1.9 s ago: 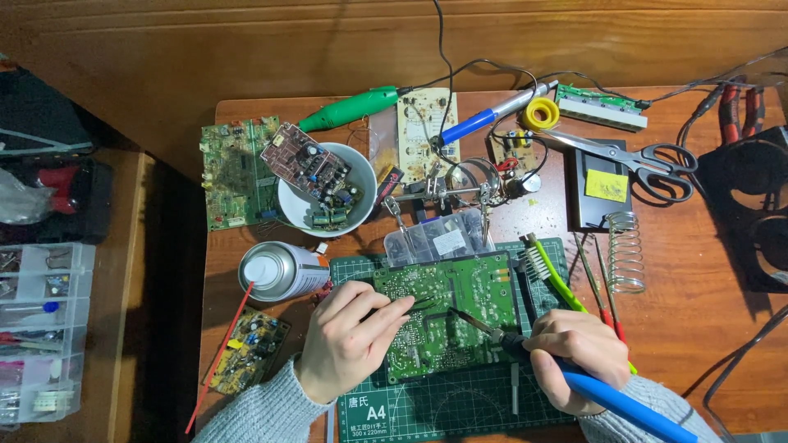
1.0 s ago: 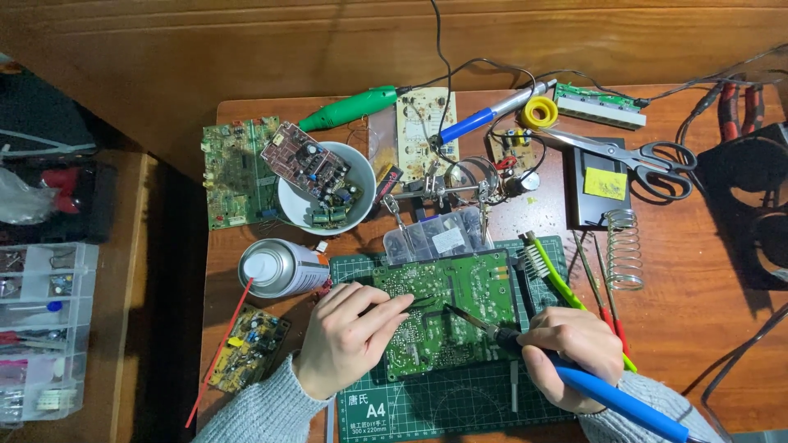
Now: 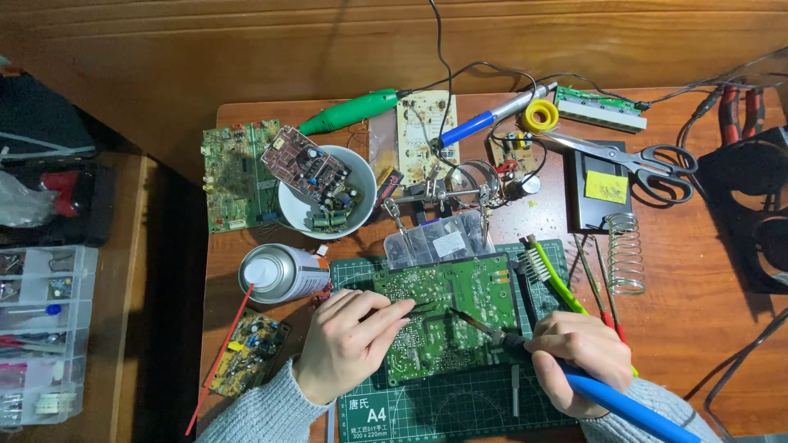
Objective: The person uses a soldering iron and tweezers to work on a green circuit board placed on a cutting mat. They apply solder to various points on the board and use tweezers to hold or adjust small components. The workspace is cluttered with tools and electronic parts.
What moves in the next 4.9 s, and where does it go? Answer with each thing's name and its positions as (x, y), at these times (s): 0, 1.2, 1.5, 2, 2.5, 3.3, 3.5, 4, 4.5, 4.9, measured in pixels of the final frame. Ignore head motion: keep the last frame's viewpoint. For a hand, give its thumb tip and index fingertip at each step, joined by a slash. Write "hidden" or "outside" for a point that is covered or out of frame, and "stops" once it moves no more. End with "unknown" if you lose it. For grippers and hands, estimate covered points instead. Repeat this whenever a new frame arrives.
blue-handled soldering iron: (579, 381) (583, 381) (583, 381) (586, 381) (587, 382) (589, 383) stops
black tweezers: (394, 310) (413, 311) stops
right hand: (536, 348)/(532, 357) (543, 347)/(537, 353) (541, 348)/(537, 354) (543, 345)/(538, 353) (547, 348)/(541, 353) stops

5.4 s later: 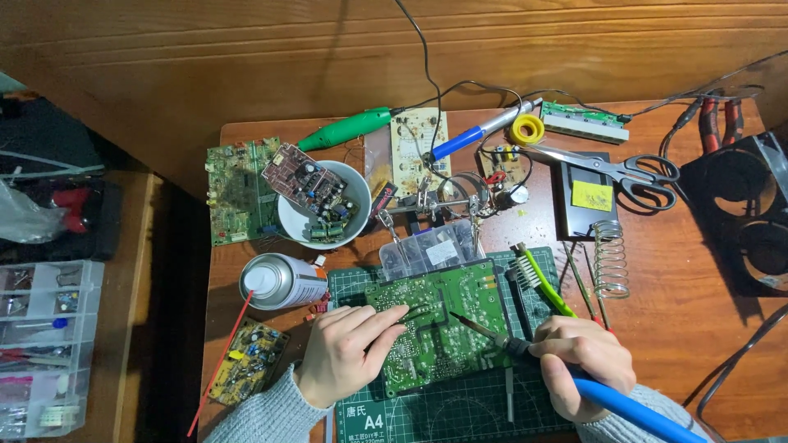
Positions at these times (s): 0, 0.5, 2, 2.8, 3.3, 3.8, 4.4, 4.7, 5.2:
blue-handled soldering iron: (584, 386) (573, 382) (563, 369) (568, 366) (565, 366) (565, 369) (583, 389) (603, 438) outside
black tweezers: (409, 315) (401, 311) (404, 313) (408, 317) (407, 317) (408, 318) (398, 313) (398, 317) (405, 350)
left hand: (403, 325)/(406, 308) (396, 318)/(399, 303) (399, 323)/(402, 306) (403, 326)/(405, 310) (402, 327)/(405, 311) (401, 327)/(405, 311) (394, 321)/(394, 304) (389, 324)/(394, 311) (393, 352)/(401, 344)
right hand: (546, 352)/(538, 357) (534, 352)/(528, 352) (526, 336)/(520, 343) (535, 333)/(531, 346) (528, 333)/(530, 351) (529, 336)/(526, 347) (550, 358)/(544, 360) outside/(563, 405) outside/(548, 435)

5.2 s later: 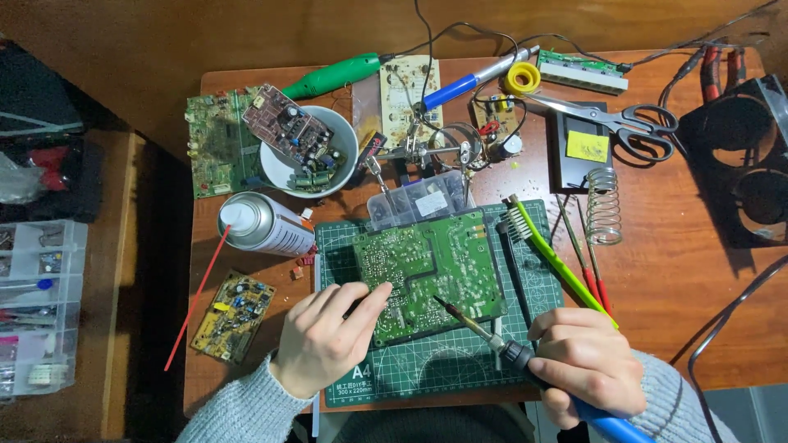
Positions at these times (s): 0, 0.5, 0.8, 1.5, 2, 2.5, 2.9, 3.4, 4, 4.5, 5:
blue-handled soldering iron: (576, 404) (574, 387) (550, 373) (533, 368) (593, 350) (633, 367) (612, 306) (611, 273) (604, 263) stops
black tweezers: (392, 295) (387, 293) (389, 293) (390, 288) (382, 293) (344, 297) stops
silver craft knife: (497, 340) (497, 340) (497, 340) (497, 340) (497, 340) (497, 340) (497, 340) (497, 340) (497, 340) (497, 340) (505, 318)
left hand: (380, 298)/(388, 289) (383, 298)/(385, 289) (387, 300)/(387, 289) (384, 295)/(383, 286) (378, 302)/(377, 295) (343, 307)/(347, 291) (336, 307)/(347, 276) (342, 319)/(343, 282) (330, 332)/(327, 292) (330, 302)/(322, 267) (340, 309)/(337, 284)
right hand: (553, 392)/(533, 366) (540, 363)/(525, 352) (506, 338)/(501, 339) (490, 341)/(488, 336) (546, 327)/(553, 315) (605, 349)/(623, 323) (585, 290)/(608, 268) (592, 266)/(615, 238) (601, 281)/(640, 243) (491, 337)/(515, 313) (506, 315)/(525, 325)

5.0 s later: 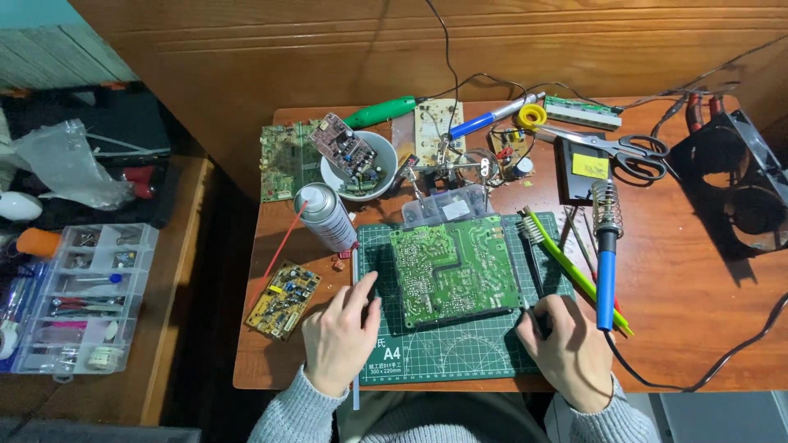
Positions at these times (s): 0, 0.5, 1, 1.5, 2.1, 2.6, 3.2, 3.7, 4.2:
silver craft knife: (523, 310) (540, 300) (529, 353) (521, 377) (523, 378) (515, 395) (509, 400) (508, 398) (506, 388)
translucent glue stick: (356, 278) (355, 280) (418, 345) (427, 341) (435, 348) (433, 345) stops
left hand: (377, 298)/(375, 276) (356, 287)/(356, 249) (438, 354)/(446, 340) (456, 338)/(457, 329) (453, 348)/(462, 340) (462, 343)/(458, 347) (461, 341)/(455, 358) (457, 345)/(457, 359) (463, 342)/(457, 357)
right hand: (524, 313)/(542, 321) (538, 315)/(544, 319) (496, 407)/(521, 352) (520, 376)/(505, 356) (498, 366)/(504, 364) (493, 375)/(508, 392) (490, 382)/(503, 396) (490, 376)/(503, 395) (488, 366)/(499, 384)

